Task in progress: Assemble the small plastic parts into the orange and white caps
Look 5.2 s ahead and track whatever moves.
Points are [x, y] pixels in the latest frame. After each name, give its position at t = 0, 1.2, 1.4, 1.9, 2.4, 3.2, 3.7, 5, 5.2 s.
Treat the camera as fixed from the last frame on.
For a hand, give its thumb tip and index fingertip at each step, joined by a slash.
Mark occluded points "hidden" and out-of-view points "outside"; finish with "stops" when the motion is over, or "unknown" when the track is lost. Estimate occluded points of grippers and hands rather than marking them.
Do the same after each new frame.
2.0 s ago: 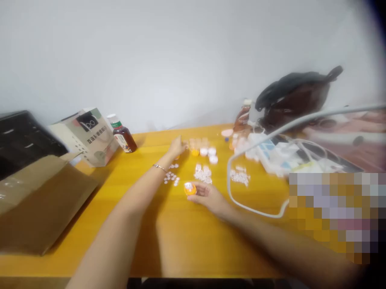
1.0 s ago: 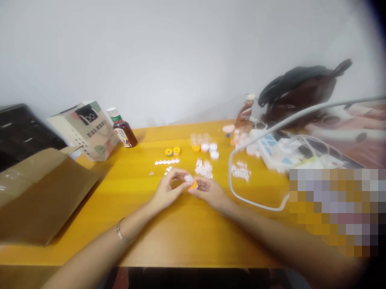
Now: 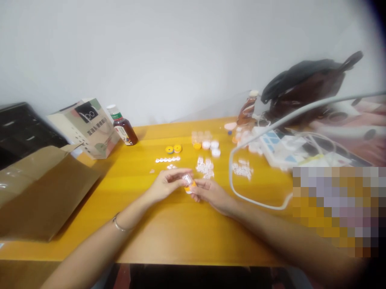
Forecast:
left hand: [188, 181]/[191, 171] [186, 178]/[193, 170] [190, 180]/[193, 174] [189, 180]/[189, 175] [186, 177]/[190, 173] [187, 180]/[185, 166] [184, 177]/[184, 163] [191, 180]/[192, 179] [192, 186]/[189, 179]
right hand: [190, 189]/[190, 193] [189, 189]/[191, 192] [189, 191]/[188, 190] [189, 190]/[189, 192] [190, 189]/[190, 194] [189, 189]/[189, 191] [193, 183]/[190, 192] [194, 182]/[189, 186] [191, 186]/[187, 182]

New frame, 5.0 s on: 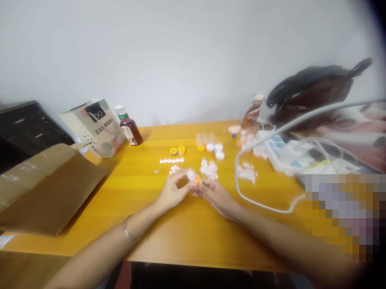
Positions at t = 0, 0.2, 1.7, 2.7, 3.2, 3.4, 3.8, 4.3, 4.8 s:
orange and white cap assembly: [197, 181] [193, 183] [249, 143] hidden hidden hidden hidden hidden hidden
clear plastic cover: [191, 175] [192, 177] [248, 137] hidden hidden hidden hidden hidden hidden
small white round base: [162, 161] [162, 161] [162, 161] [161, 161] [188, 190] [187, 191] [187, 190] [187, 190] hidden
orange round cap with center hole: [174, 150] [174, 150] [174, 150] [174, 150] [174, 150] [174, 150] [174, 150] [173, 148] [186, 185]
left hand: [196, 182]/[196, 180] [196, 188]/[193, 180] [206, 227]/[210, 194] [163, 159]/[163, 160] [189, 190]/[188, 189] [188, 189]/[187, 186] [173, 155]/[170, 148] [175, 151]/[173, 148] [188, 192]/[190, 182]
right hand: [199, 184]/[194, 187] [196, 187]/[192, 183] [236, 151]/[242, 155] [192, 194]/[198, 198] [193, 194]/[198, 197] [193, 194]/[198, 197] [194, 195]/[199, 198] [195, 195]/[199, 198] [199, 193]/[198, 191]

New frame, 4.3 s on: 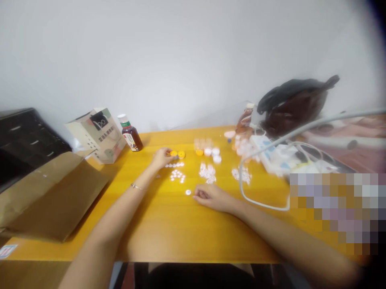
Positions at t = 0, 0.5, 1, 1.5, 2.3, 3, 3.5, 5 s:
orange round cap with center hole: [174, 153] [188, 188] [189, 192] stops
tiny translucent insert: hidden hidden hidden [157, 176] [159, 176] [190, 189] [191, 190] [188, 191]
left hand: [176, 157]/[173, 153] [189, 194]/[191, 185] [183, 196]/[186, 180] [155, 177]/[155, 177] [159, 176]/[159, 177] [189, 189]/[189, 191] [190, 192]/[192, 190] [185, 192]/[190, 190]
right hand: [196, 197]/[199, 200] [200, 196]/[198, 193] [199, 196]/[199, 193] [199, 196]/[199, 196] [198, 196]/[198, 196] [191, 192]/[193, 191] [191, 191]/[193, 191] [192, 195]/[189, 191]

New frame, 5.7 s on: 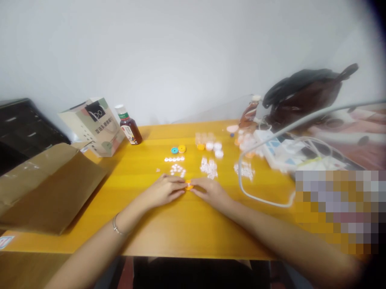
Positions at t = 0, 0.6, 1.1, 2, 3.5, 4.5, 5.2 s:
small white plastic insert: hidden hidden [174, 171] [188, 185] [190, 186] [190, 185] hidden
small white plastic insert: hidden hidden hidden hidden [182, 175] [181, 179] [191, 186]
left hand: [184, 191]/[192, 187] [184, 194]/[189, 189] [173, 175]/[176, 174] [187, 182]/[189, 184] [178, 173]/[180, 172] [182, 180]/[180, 181] [187, 190]/[190, 188]

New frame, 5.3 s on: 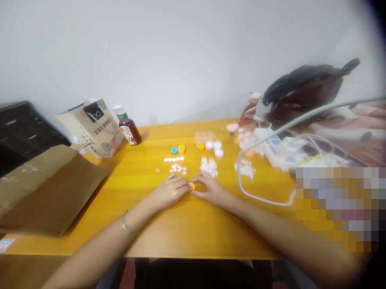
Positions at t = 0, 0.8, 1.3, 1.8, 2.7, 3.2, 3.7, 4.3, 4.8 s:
orange round cap with center hole: [192, 186] [192, 187] [191, 185] [192, 179] [193, 180] [195, 180] [195, 183] [198, 175] [198, 176]
white round cap: [209, 145] [209, 145] [209, 145] [209, 145] [209, 145] [209, 145] [211, 144] [185, 169] [191, 173]
small white plastic insert: [191, 185] [191, 186] [191, 185] [192, 179] [193, 178] [194, 180] [195, 182] [198, 174] [198, 175]
left hand: [187, 190]/[190, 188] [186, 189]/[192, 190] [184, 180]/[187, 177] [186, 181]/[188, 175] [191, 183]/[192, 181] [195, 156]/[197, 154] [212, 146]/[212, 147] [182, 172]/[185, 160] [190, 178]/[193, 168]
right hand: [193, 191]/[191, 185] [192, 191]/[190, 186] [193, 190]/[190, 182] [193, 186]/[193, 176] [192, 186]/[196, 178] [194, 186]/[198, 178] [195, 189]/[198, 180] [199, 181]/[202, 172] [198, 182]/[201, 173]

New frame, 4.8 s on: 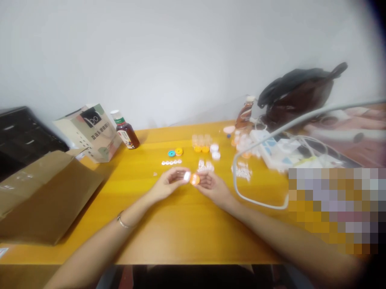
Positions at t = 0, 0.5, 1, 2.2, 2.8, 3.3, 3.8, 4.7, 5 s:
white round cap: [188, 177] [191, 185] [191, 186] [188, 188] [187, 190] [190, 194] stops
small white plastic nozzle piece: hidden hidden hidden hidden [240, 167] [226, 155] [201, 172] [198, 171] [198, 171]
small white plastic tube piece: hidden hidden hidden hidden hidden hidden [196, 170] [192, 169] [187, 174]
left hand: [186, 182]/[189, 171] [189, 189]/[197, 178] [188, 191]/[196, 179] [191, 195]/[194, 185] [188, 196]/[192, 188] [192, 204]/[196, 191] [194, 174]/[198, 173] [193, 170]/[193, 173] [185, 175]/[184, 180]
right hand: [195, 185]/[197, 176] [192, 190]/[193, 181] [192, 192]/[194, 180] [197, 182]/[200, 179] [242, 165]/[243, 164] [227, 157]/[229, 161] [200, 173]/[202, 177] stops

